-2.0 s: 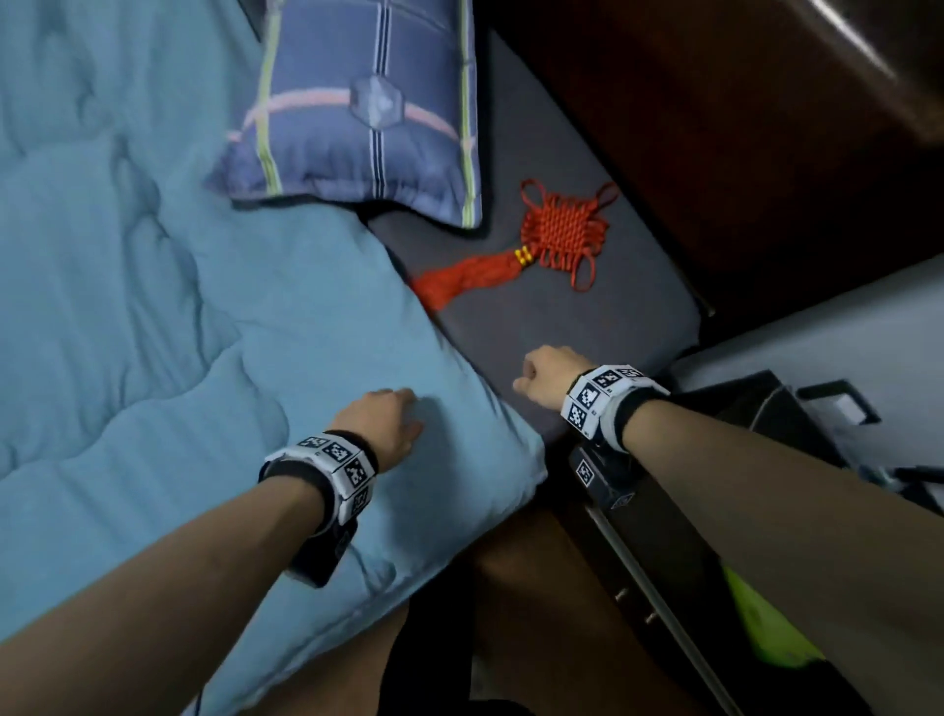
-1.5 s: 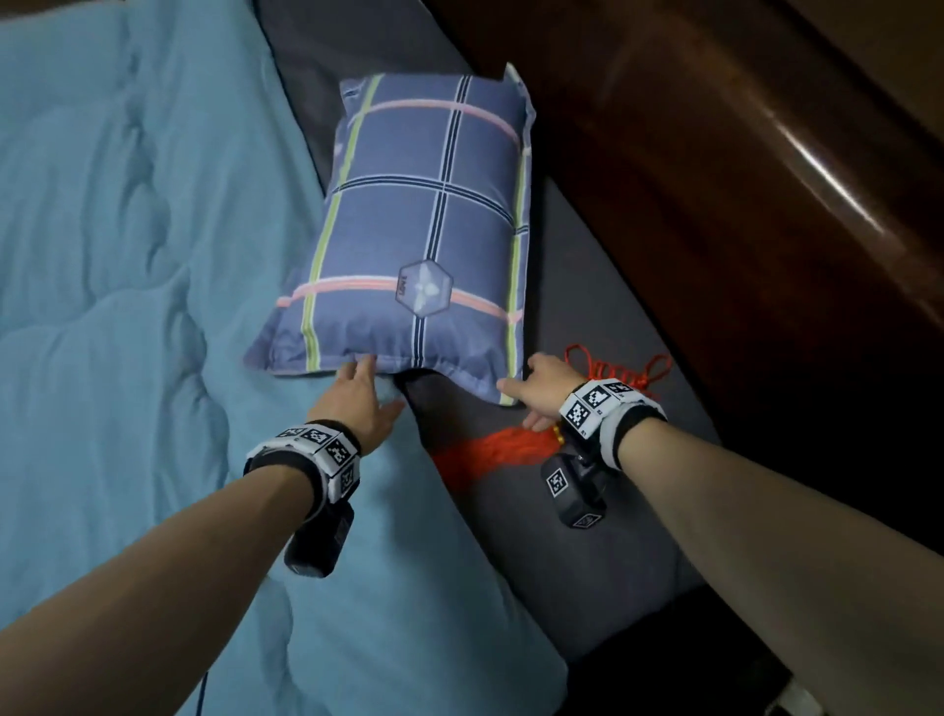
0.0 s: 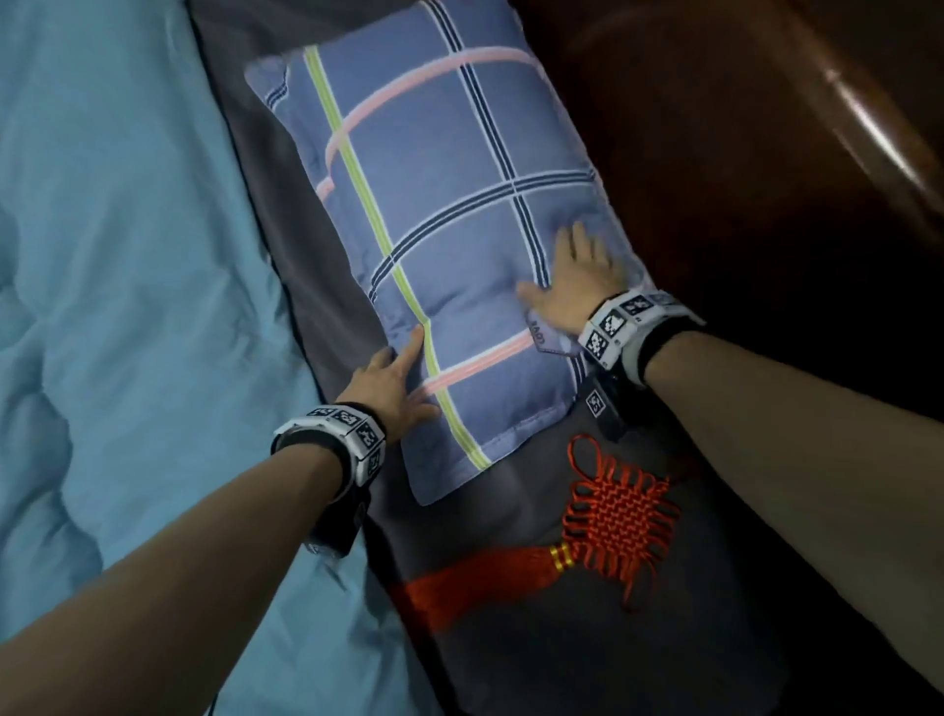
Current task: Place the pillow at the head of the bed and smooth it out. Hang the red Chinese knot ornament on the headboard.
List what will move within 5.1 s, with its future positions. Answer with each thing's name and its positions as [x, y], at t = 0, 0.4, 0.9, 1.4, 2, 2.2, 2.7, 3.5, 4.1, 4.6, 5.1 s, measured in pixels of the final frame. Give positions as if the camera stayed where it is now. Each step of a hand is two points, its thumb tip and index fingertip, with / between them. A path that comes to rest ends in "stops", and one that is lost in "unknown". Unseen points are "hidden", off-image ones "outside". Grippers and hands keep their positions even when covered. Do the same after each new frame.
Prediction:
red Chinese knot ornament: [615, 524] [615, 524] [615, 524] [615, 524] [615, 524] [615, 524] [615, 524] [615, 524] [615, 524] [615, 524] [587, 538]
left hand: [436, 412]/[415, 327] [359, 399]/[341, 323] [355, 398]/[342, 328] [350, 397]/[346, 330] [351, 395]/[346, 328] [351, 395]/[344, 327] [395, 451]/[382, 389] [483, 393]/[437, 310] [474, 392]/[439, 311] [453, 425]/[430, 353] [518, 616]/[506, 545]
right hand: [524, 280]/[565, 226] [418, 184]/[427, 99] [354, 202]/[360, 153] [328, 71]/[339, 41] [425, 99]/[446, 82] [337, 71]/[342, 4] [417, 331]/[422, 263] [528, 294]/[565, 245] [386, 137]/[400, 60] [516, 262]/[535, 246] [593, 535]/[628, 483]

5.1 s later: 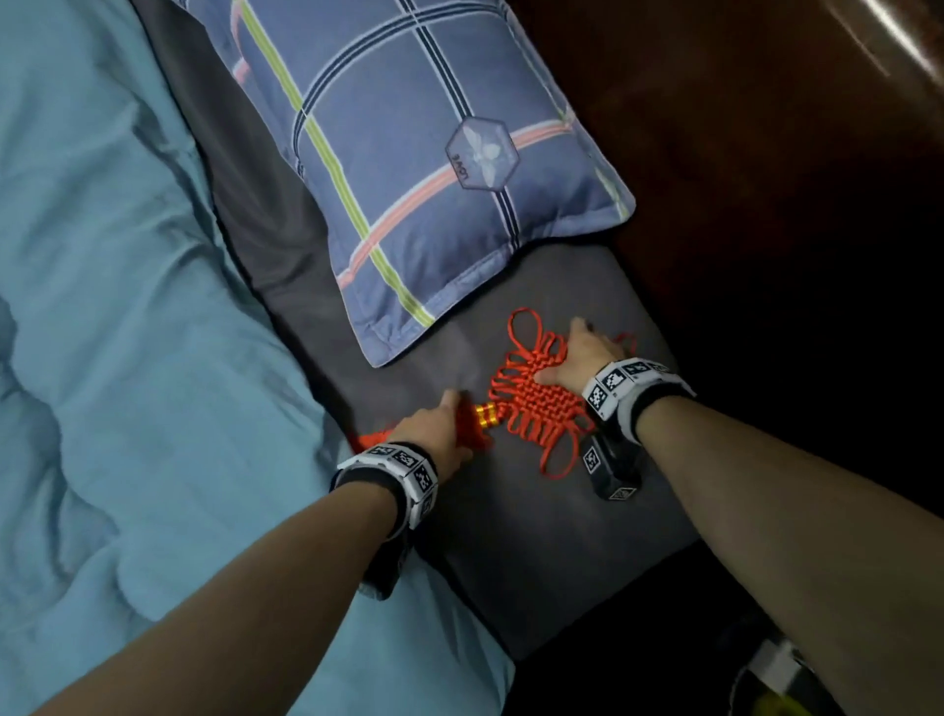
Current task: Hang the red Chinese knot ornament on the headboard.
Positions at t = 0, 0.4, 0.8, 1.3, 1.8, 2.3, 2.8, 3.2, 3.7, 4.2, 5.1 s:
red Chinese knot ornament: [538, 390] [521, 354] outside hidden hidden outside hidden hidden hidden hidden hidden
left hand: [469, 454]/[458, 399] [482, 408]/[452, 329] unknown
right hand: [539, 379]/[573, 333] [543, 305]/[550, 304] unknown

